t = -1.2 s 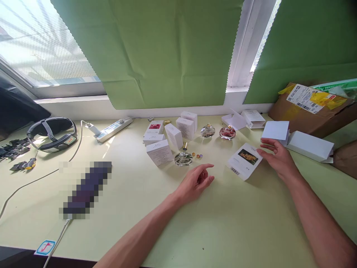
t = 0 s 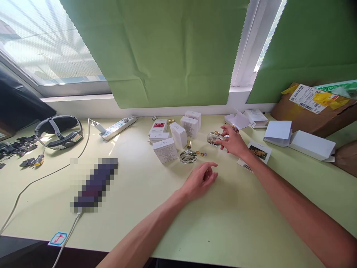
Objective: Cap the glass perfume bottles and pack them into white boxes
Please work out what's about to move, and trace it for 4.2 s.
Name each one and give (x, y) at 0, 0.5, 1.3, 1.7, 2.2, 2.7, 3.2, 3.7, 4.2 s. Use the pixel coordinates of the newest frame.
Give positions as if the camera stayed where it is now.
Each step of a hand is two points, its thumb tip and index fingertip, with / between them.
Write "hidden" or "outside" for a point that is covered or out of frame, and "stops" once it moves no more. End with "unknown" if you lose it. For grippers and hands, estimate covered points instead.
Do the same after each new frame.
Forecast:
clear round glass perfume bottle: (215, 138) (219, 173) (221, 175) (220, 172) (219, 171) (219, 171) (219, 171) (221, 172) (223, 171)
small gold bottle cap: (198, 153) (198, 153) (218, 154) (230, 155) (228, 153) (226, 160) (222, 166) hidden hidden
left hand: (217, 174)/(218, 168) (222, 178)/(216, 174) (222, 180)/(216, 176) (221, 177)/(215, 173) (221, 176)/(214, 174) (221, 176)/(213, 175) (221, 177)/(214, 175) (218, 178)/(226, 164) (217, 177)/(225, 164)
right hand: (214, 140)/(219, 127) (229, 179)/(220, 158) (202, 142)/(200, 143) (231, 151)/(227, 156) (229, 152)/(225, 152) (228, 157)/(223, 155) (225, 165)/(219, 166) (229, 158)/(220, 159) (228, 179)/(215, 162)

